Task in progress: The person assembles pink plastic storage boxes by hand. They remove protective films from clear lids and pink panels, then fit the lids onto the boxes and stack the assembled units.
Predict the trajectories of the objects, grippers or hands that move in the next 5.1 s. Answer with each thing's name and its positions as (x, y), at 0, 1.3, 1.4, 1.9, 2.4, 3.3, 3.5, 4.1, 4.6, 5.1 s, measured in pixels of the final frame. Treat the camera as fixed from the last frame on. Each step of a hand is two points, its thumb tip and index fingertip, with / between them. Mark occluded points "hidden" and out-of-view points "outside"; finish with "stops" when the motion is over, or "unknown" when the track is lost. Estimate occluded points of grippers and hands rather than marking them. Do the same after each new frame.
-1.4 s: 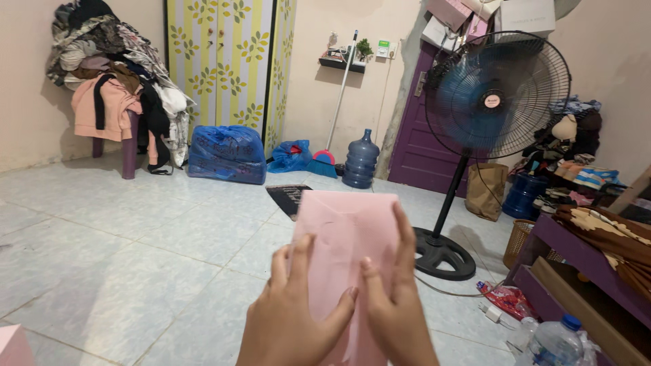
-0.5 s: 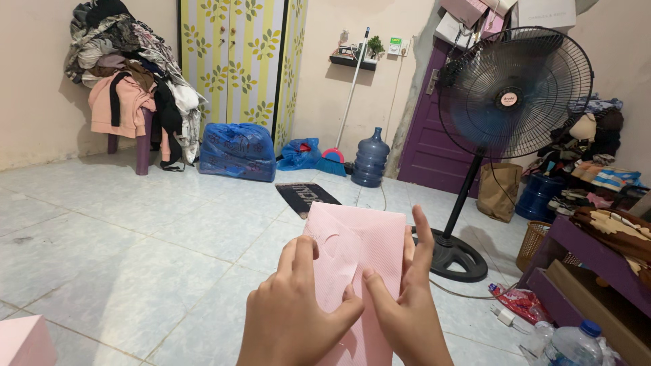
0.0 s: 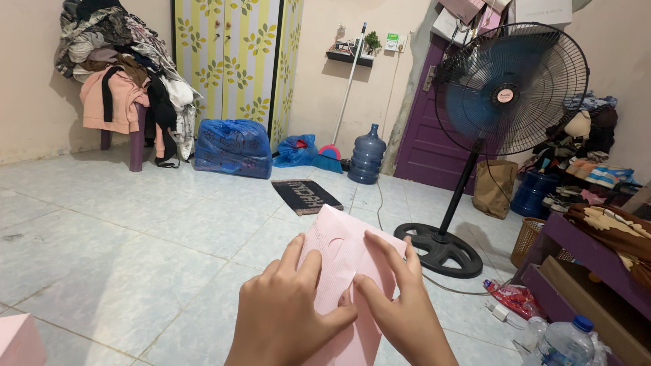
pink plastic folding box: (344, 285) (331, 295) (332, 295) (336, 315) (321, 311) (299, 311) (300, 304) (285, 291) (289, 292) (294, 304)
left hand: (346, 304)/(316, 258) (343, 309)/(327, 263) (346, 310)/(329, 266) (333, 332)/(344, 272) (327, 319)/(323, 261) (309, 288)/(311, 269) (303, 286)/(307, 265) (298, 276)/(299, 259) (303, 276)/(303, 259) (309, 290)/(319, 269)
right hand: (361, 281)/(366, 235) (379, 268)/(388, 265) (385, 268)/(392, 270) (371, 285)/(381, 284) (356, 289)/(371, 278) (349, 278)/(365, 273) (351, 276)/(365, 271) (343, 274)/(337, 244) (347, 273)/(345, 248) (376, 282)/(359, 271)

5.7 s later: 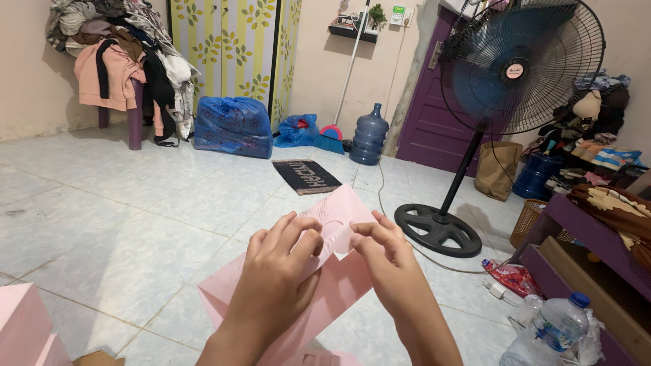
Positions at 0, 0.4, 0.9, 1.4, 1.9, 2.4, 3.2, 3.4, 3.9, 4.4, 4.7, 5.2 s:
pink plastic folding box: (303, 280) (301, 281) (297, 282) (298, 285) (356, 303) (372, 284) (295, 264) (299, 273) (298, 302) (308, 289) (345, 297) (354, 273)
left hand: (316, 266)/(316, 248) (313, 264)/(314, 236) (286, 235)/(282, 216) (256, 217)/(257, 216) (317, 226)/(320, 214) (348, 306)/(340, 241) (217, 191)/(204, 205) (219, 191)/(206, 199) (314, 229)/(309, 226) (263, 229)/(247, 227) (297, 305)/(275, 282) (288, 292)/(264, 263)
right hand: (359, 238)/(349, 234) (369, 229)/(355, 233) (334, 251)/(342, 236) (370, 226)/(372, 227) (449, 237)/(448, 226) (475, 229)/(470, 215) (404, 268)/(394, 235) (449, 272)/(426, 235) (339, 322)/(379, 268) (401, 283)/(393, 284) (410, 268)/(398, 266) (415, 261)/(405, 254)

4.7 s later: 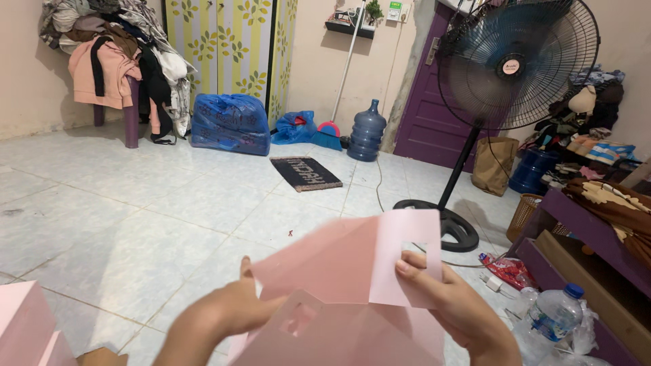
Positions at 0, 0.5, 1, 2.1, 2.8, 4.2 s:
pink plastic folding box: (341, 290) (350, 266) (346, 264) (305, 286) (301, 300) (338, 271)
left hand: (293, 298)/(272, 276) (284, 285)/(261, 257) (205, 203)/(242, 203) (280, 260)/(284, 250) (285, 275)/(299, 264) (262, 265)/(255, 258)
right hand: (404, 260)/(394, 259) (410, 253)/(400, 247) (467, 227)/(458, 212) (415, 246)/(416, 248) (419, 264)/(432, 240) (436, 245)/(444, 239)

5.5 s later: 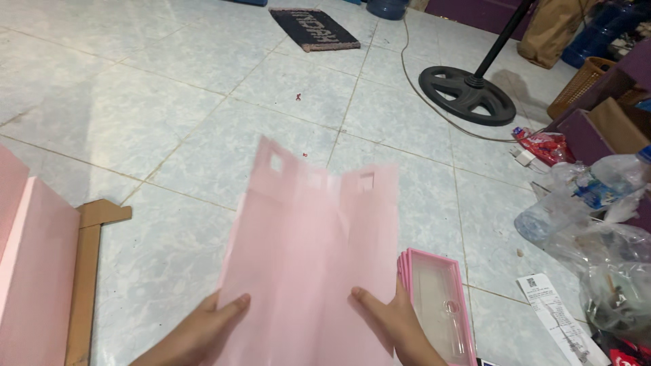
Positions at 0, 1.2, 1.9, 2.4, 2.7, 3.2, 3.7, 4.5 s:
pink plastic folding box: (310, 269) (310, 263) (293, 254) (319, 236) (296, 215) (291, 249) (298, 284) (269, 244)
left hand: (249, 293)/(249, 287) (280, 311)/(286, 284) (244, 294)/(250, 275) (262, 293)/(276, 274) (199, 263)/(206, 253) (191, 269)/(196, 250) (237, 304)/(235, 301) (222, 287)/(224, 266)
right hand: (356, 287)/(373, 262) (334, 346)/(336, 281) (352, 318)/(353, 266) (360, 286)/(359, 258) (378, 267)/(375, 264) (385, 274)/(376, 266) (368, 287)/(375, 284) (360, 317)/(359, 246)

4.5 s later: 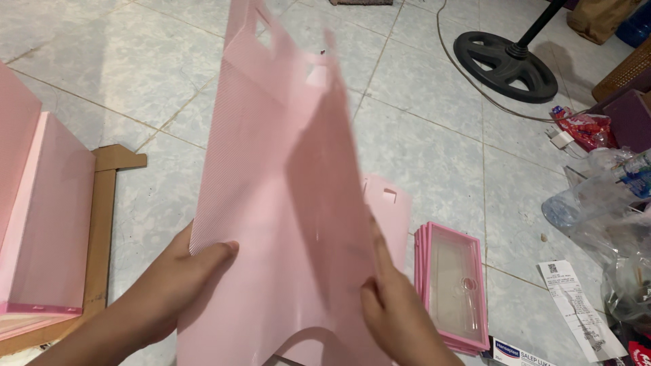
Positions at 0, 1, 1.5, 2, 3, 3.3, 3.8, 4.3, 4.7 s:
pink plastic folding box: (285, 208) (271, 204) (280, 207) (302, 234) (314, 257) (316, 258) (318, 247) (316, 251) (312, 252)
left hand: (235, 246)/(237, 227) (236, 251)/(245, 225) (207, 246)/(202, 226) (256, 247)/(250, 226) (246, 266)/(227, 243) (257, 258)/(244, 241) (241, 232)/(240, 225) (244, 265)/(231, 252) (242, 273)/(226, 251)
right hand: (372, 290)/(377, 219) (347, 314)/(340, 232) (351, 317)/(345, 239) (367, 286)/(380, 237) (378, 310)/(407, 296) (383, 298)/(412, 284) (400, 265)/(415, 239) (383, 291)/(407, 271) (376, 300)/(402, 262)

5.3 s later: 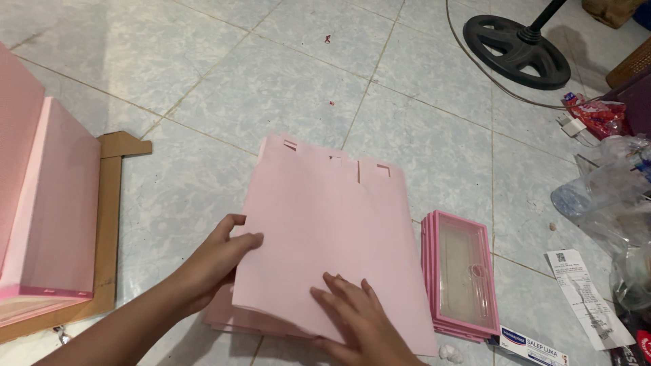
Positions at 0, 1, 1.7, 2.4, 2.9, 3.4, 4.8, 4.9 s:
pink plastic folding box: (328, 244) (326, 240) (325, 242) (327, 242) (327, 242) (328, 242) (308, 215) (305, 214)
left hand: (261, 234)/(253, 227) (314, 281)/(309, 274) (304, 274)/(297, 270) (288, 267)/(287, 277) (295, 276)/(291, 286) (295, 269)/(300, 283) (215, 198)/(231, 217) (211, 199)/(226, 214)
right hand: (317, 348)/(316, 286) (323, 298)/(325, 276) (331, 287)/(325, 284) (320, 296)/(314, 290) (323, 291)/(320, 293) (322, 284)/(319, 287) (371, 307)/(362, 262) (367, 300)/(366, 265)

